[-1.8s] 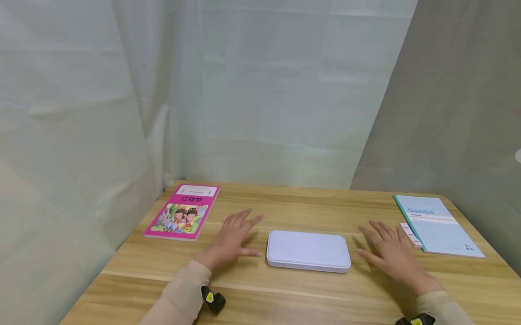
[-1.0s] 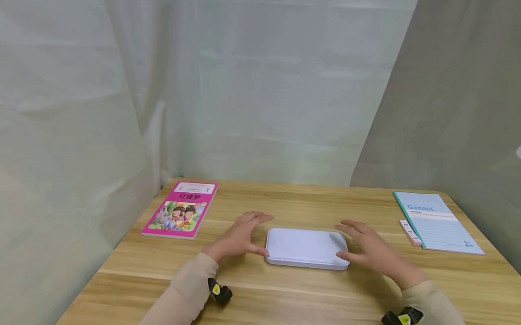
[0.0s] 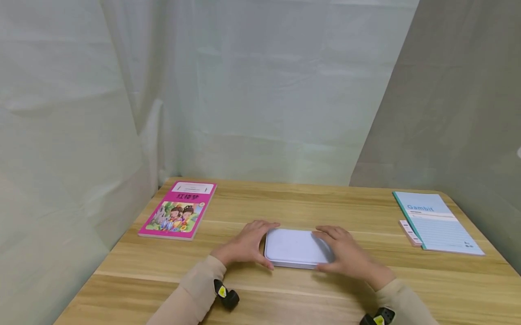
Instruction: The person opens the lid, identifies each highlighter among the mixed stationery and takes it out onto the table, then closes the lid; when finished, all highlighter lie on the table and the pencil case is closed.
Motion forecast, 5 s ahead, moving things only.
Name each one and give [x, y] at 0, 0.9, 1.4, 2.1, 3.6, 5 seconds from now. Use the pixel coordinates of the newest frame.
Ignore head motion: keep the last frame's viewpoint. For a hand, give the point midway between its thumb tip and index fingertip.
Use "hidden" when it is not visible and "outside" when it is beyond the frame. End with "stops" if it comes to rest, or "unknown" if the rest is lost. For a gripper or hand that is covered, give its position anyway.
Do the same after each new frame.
right hand: [305, 251] [303, 250] [303, 249] [303, 250] [301, 249] [304, 233]

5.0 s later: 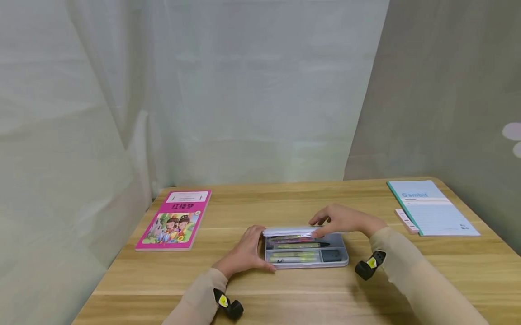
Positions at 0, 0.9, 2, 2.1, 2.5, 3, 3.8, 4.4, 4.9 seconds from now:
pale lavender hinged pencil case: [306, 246] [305, 239] [305, 233] stops
right hand: [302, 231] [304, 210] [310, 201] [310, 202] [312, 206] [312, 206] [311, 212] stops

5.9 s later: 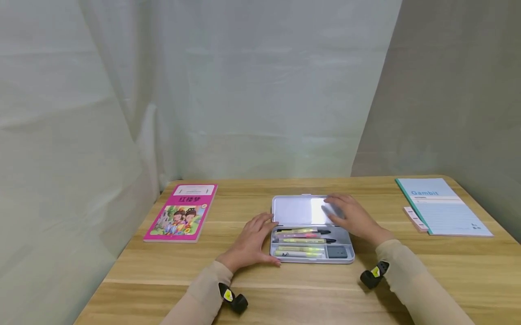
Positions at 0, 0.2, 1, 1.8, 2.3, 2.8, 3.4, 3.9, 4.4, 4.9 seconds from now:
pale yellow highlighter: [304, 241] [304, 241] [304, 241] [304, 241] [304, 241] [303, 241] [304, 240] [304, 238] [311, 233] [322, 229]
right hand: [318, 208] [320, 209] [327, 222] [319, 240] [313, 243] [313, 245] [312, 244] [312, 240] [320, 233] [334, 229]

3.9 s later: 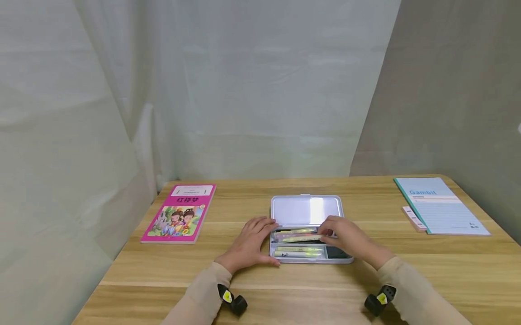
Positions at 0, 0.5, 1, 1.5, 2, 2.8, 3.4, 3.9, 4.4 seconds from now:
pale yellow highlighter: [304, 238] [310, 233] [321, 229] [341, 224] [360, 227] [372, 230] [373, 233] stops
right hand: [311, 240] [320, 233] [333, 229] [354, 223] [373, 227] [386, 233] [385, 235] [385, 235] [386, 229]

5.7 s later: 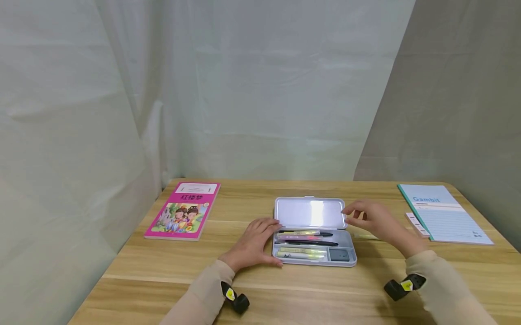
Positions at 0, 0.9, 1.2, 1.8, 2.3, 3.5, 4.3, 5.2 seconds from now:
pale yellow highlighter: [300, 233] [300, 233] [300, 233] [300, 233] [301, 232] [308, 230] [333, 230] [361, 236]
right hand: [337, 219] [312, 232] [309, 235] [307, 236] [307, 236] [320, 232] [344, 233] [376, 239]

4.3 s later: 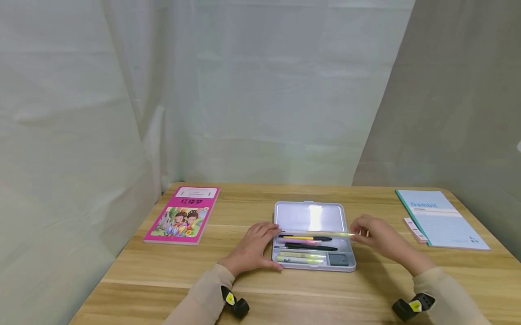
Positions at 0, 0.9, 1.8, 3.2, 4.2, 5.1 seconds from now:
pale yellow highlighter: [333, 234] [360, 240] [381, 250] stops
right hand: [343, 237] [375, 243] [396, 256] [393, 256] [389, 238] [348, 224]

